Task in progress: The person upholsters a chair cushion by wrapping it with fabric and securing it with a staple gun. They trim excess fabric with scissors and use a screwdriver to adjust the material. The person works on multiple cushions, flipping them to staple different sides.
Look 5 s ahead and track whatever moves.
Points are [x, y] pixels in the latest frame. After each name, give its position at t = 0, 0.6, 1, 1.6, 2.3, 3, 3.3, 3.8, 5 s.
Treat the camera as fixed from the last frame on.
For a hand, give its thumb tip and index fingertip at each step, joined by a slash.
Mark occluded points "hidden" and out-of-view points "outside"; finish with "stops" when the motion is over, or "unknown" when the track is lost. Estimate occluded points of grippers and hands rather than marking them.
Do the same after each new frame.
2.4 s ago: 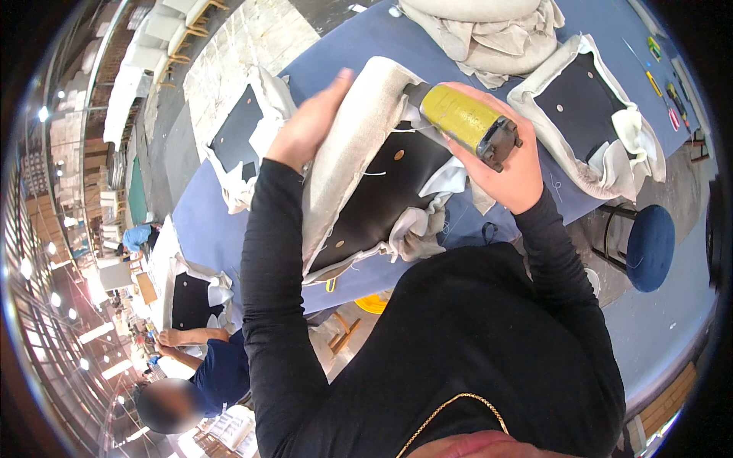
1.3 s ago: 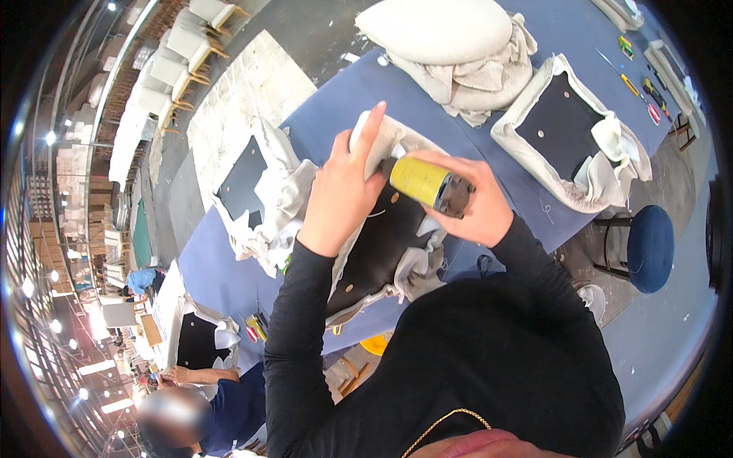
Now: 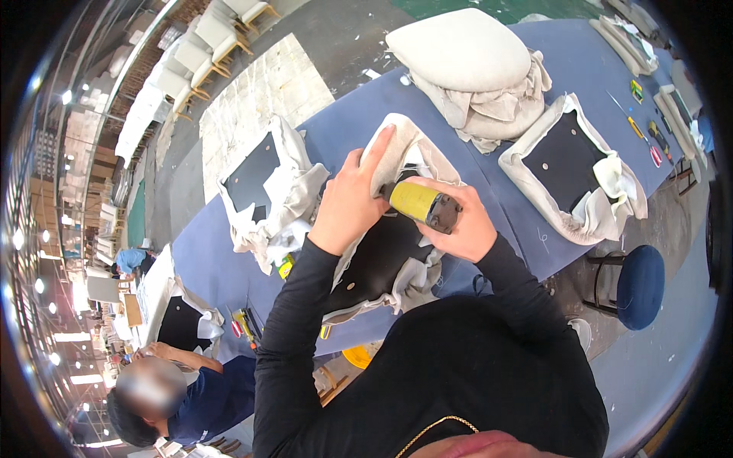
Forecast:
beige fabric seat cushion with black underside: [387, 223] [390, 222] [378, 229] [381, 221] [382, 216] [383, 217] [375, 246] [406, 322] [385, 341]
yellow pneumatic staple gun: [421, 204] [422, 224] [458, 186] [457, 175] [456, 168] [457, 169] [507, 214] hidden hidden
left hand: [386, 192]/[388, 125] [383, 204]/[376, 135] [364, 127]/[378, 148] [371, 126]/[403, 124] [397, 144]/[400, 110] [407, 161]/[397, 105] [377, 266]/[370, 206] [406, 312]/[421, 266] [386, 383]/[403, 332]
right hand: [419, 220]/[407, 182] [425, 240]/[413, 189] [448, 202]/[442, 160] [446, 192]/[441, 153] [446, 191]/[442, 145] [449, 192]/[440, 146] [512, 227]/[510, 197] [431, 220]/[399, 215] [403, 280]/[377, 275]

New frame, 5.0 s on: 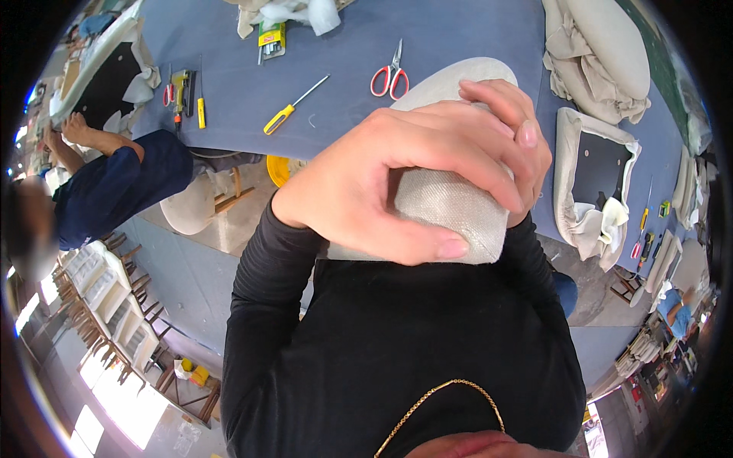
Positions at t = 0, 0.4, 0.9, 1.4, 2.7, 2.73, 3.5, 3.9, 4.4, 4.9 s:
beige fabric seat cushion with black underside: [444, 183] [430, 131] [433, 37] outside outside outside outside outside outside outside
yellow pneumatic staple gun: hidden hidden [532, 163] [522, 162] [528, 43] [531, 41] [568, 25] [567, 29] [541, 33] [571, 37]
left hand: [429, 258]/[497, 192] [297, 168]/[302, 145] [390, 79]/[371, 24] outside outside outside outside outside outside outside
right hand: [527, 127]/[469, 91] [567, 66]/[522, 46] [483, 111]/[481, 99] [504, 166]/[524, 154] [450, 54]/[472, 21] [452, 51]/[476, 19] [451, 41]/outside [449, 45]/outside [437, 54]/[448, 8] [442, 51]/[459, 5]

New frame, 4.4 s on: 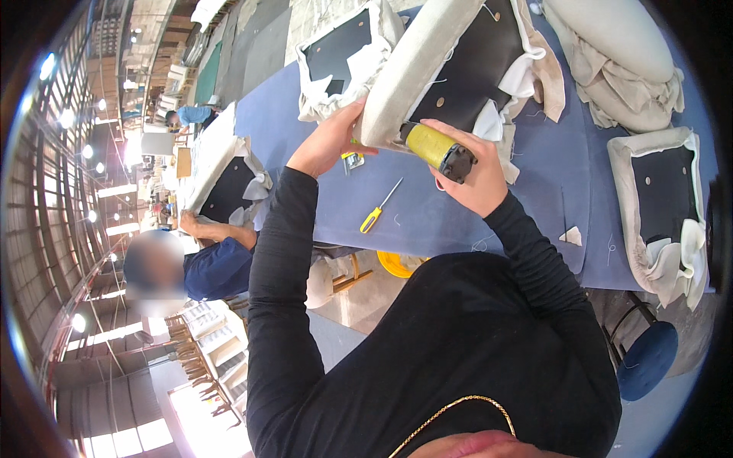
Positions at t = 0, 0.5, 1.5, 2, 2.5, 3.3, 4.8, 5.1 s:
beige fabric seat cushion with black underside: [452, 69] [454, 70] [457, 68] [459, 72] [532, 173] [543, 183] [425, 155] [420, 149]
yellow pneumatic staple gun: [438, 150] [441, 150] [424, 162] [559, 186] hidden hidden [546, 201] [546, 201]
left hand: [360, 101]/[375, 96] [390, 127]/[380, 68] [386, 139]/[383, 67] [429, 149]/[411, 118] [496, 264]/[518, 232] [489, 243]/[510, 204] [358, 212]/[374, 174] [363, 209]/[368, 169]
right hand: [438, 164]/[426, 122] [435, 164]/[427, 120] [427, 173]/[415, 128] [552, 193]/[555, 165] [599, 140]/[608, 127] [588, 287]/[574, 271] [403, 226]/[400, 164] [400, 214]/[391, 160]

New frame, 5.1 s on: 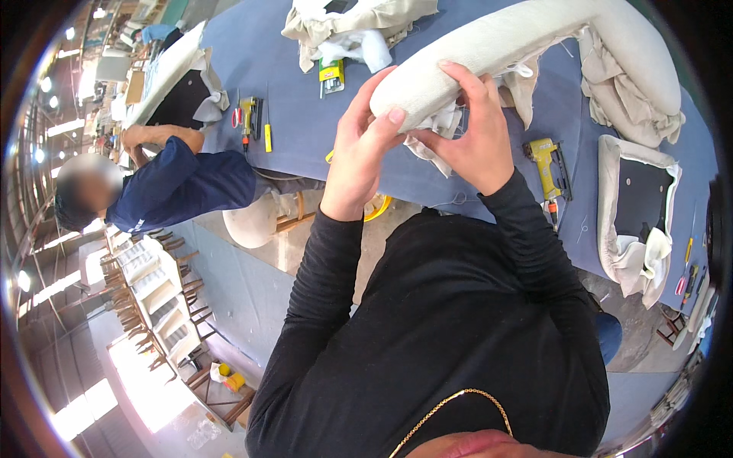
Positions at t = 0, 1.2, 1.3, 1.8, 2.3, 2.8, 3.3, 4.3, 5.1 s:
beige fabric seat cushion with black underside: [472, 63] [409, 47] [406, 49] [412, 55] [415, 60] [415, 55] [412, 55] [408, 44] [505, 85]
yellow pneumatic staple gun: [547, 167] [547, 167] [547, 166] [528, 145] [416, 140] [415, 144] [404, 141] [442, 116] [531, 178]
left hand: [393, 105]/[393, 72] [358, 86]/[337, 42] [360, 91]/[336, 45] [364, 101]/[336, 51] [357, 100]/[336, 48] [350, 105]/[334, 48] [349, 106]/[331, 51] [352, 99]/[329, 53] [477, 176]/[483, 108]
right hand: [418, 130]/[441, 62] [489, 138]/[503, 105] [522, 165]/[537, 143] [517, 145]/[516, 141] [395, 168]/[404, 136] [399, 186]/[407, 128] [397, 176]/[407, 125] [421, 145]/[428, 119] [561, 72]/[578, 49]

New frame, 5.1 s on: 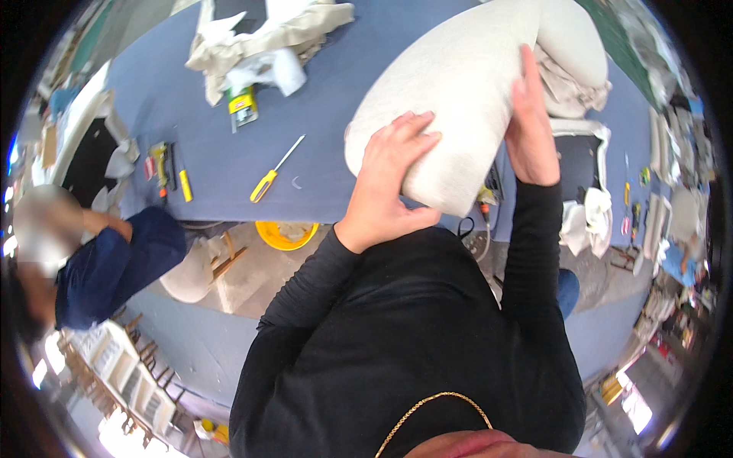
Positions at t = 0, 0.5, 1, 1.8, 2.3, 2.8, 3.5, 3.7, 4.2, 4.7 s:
beige fabric seat cushion with black underside: [449, 103] [414, 78] [328, 71] [344, 92] [417, 98] [467, 123] [430, 136] [429, 132] [429, 129] [421, 137]
yellow-handled screwdriver: [273, 173] [273, 173] [241, 168] [73, 232] [272, 168] [303, 169] stops
left hand: [426, 200]/[431, 135] [326, 135]/[326, 118] [261, 173]/[248, 170] [162, 123]/[149, 122] [281, 173]/[270, 168] [371, 116]/[384, 126] [376, 159]/[334, 128] [380, 163]/[339, 126] [378, 164]/[341, 128] [319, 102]/[322, 113]
right hand: [510, 86]/[518, 54] [471, 43]/[434, 40] [296, 28]/[301, 41] [262, 54]/[282, 58] [444, 75]/[493, 21] [543, 118]/[542, 107] [511, 145]/[487, 139] [505, 135]/[480, 133] [492, 74]/[470, 77] [502, 187]/[489, 190]

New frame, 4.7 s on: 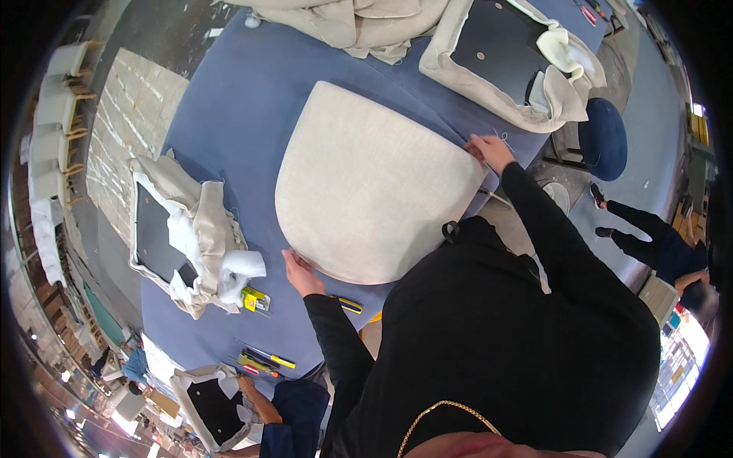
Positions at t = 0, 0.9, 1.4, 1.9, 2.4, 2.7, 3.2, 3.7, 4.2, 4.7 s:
beige fabric seat cushion with black underside: [369, 183] [386, 186] [387, 183] [362, 314] [316, 285] [300, 264] [324, 297] [322, 296] [301, 296] [308, 331]
yellow pneumatic staple gun: [436, 152] [436, 152] [436, 152] [436, 152] [428, 153] [384, 270] [352, 239] [343, 283] [351, 319] [339, 347]
left hand: [283, 250]/[295, 243] [325, 277]/[331, 260] [293, 235]/[304, 207] [338, 356]/[278, 306] [233, 334]/[219, 293] [201, 263]/[221, 244] [272, 276]/[222, 233] [278, 288]/[227, 241] [223, 308]/[232, 271] [273, 339]/[229, 319]
right hand: [469, 135]/[463, 145] [522, 107]/[488, 104] [566, 227]/[552, 169] [433, 205]/[428, 182] [431, 169]/[429, 141] [397, 277]/[368, 254] [347, 273]/[330, 232] [348, 300]/[313, 277] [358, 330]/[318, 320] [353, 346]/[306, 345]

